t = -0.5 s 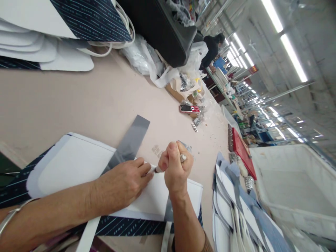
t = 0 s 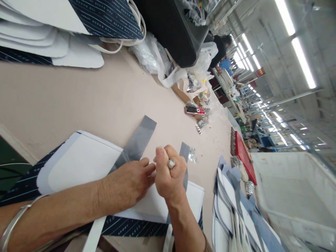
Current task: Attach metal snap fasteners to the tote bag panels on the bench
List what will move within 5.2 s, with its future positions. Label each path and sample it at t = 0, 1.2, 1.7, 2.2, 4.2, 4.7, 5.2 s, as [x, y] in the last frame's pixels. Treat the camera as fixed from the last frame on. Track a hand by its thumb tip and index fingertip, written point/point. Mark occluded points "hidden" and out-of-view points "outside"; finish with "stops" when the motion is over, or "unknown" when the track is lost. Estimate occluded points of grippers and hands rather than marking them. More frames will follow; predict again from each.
navy and white tote bag panel: [113, 183] [207, 211] [272, 199] [250, 214] stops
navy and white tote bag panel: [74, 15] [74, 15] [74, 15] [74, 15] outside hidden outside
tape-wrapped hand tool: [168, 165] outside hidden hidden hidden hidden [215, 214]
right hand: [157, 150]/[162, 169] outside/[270, 240] outside [270, 233]/[267, 228] unknown

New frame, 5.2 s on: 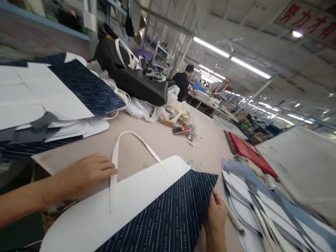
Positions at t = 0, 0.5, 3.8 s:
navy and white tote bag panel: [136, 210] [133, 208] [138, 197]
left hand: [108, 176]/[117, 179] [130, 196]/[136, 179] [163, 248]/[166, 220]
right hand: [215, 190]/[214, 191] [161, 201]/[158, 202] [186, 175]/[183, 177]

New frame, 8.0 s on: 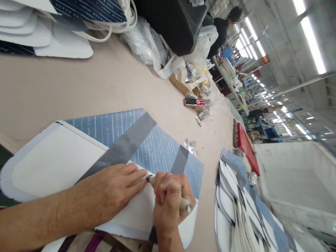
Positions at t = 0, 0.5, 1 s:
tape-wrapped hand tool: hidden [150, 161] [172, 179]

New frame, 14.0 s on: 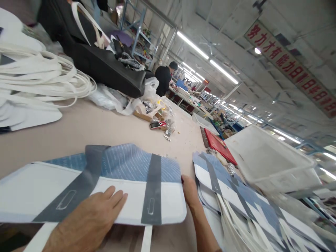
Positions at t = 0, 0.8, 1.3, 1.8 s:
navy and white tote bag panel: [100, 185] [89, 204] [91, 203] [92, 203]
tape-wrapped hand tool: hidden [186, 206] [186, 206] [194, 206]
left hand: [103, 215]/[124, 202] [114, 245]/[124, 230] unknown
right hand: [181, 175]/[179, 181] [130, 193]/[123, 197] [126, 194]/[121, 194] [188, 198]/[191, 193]

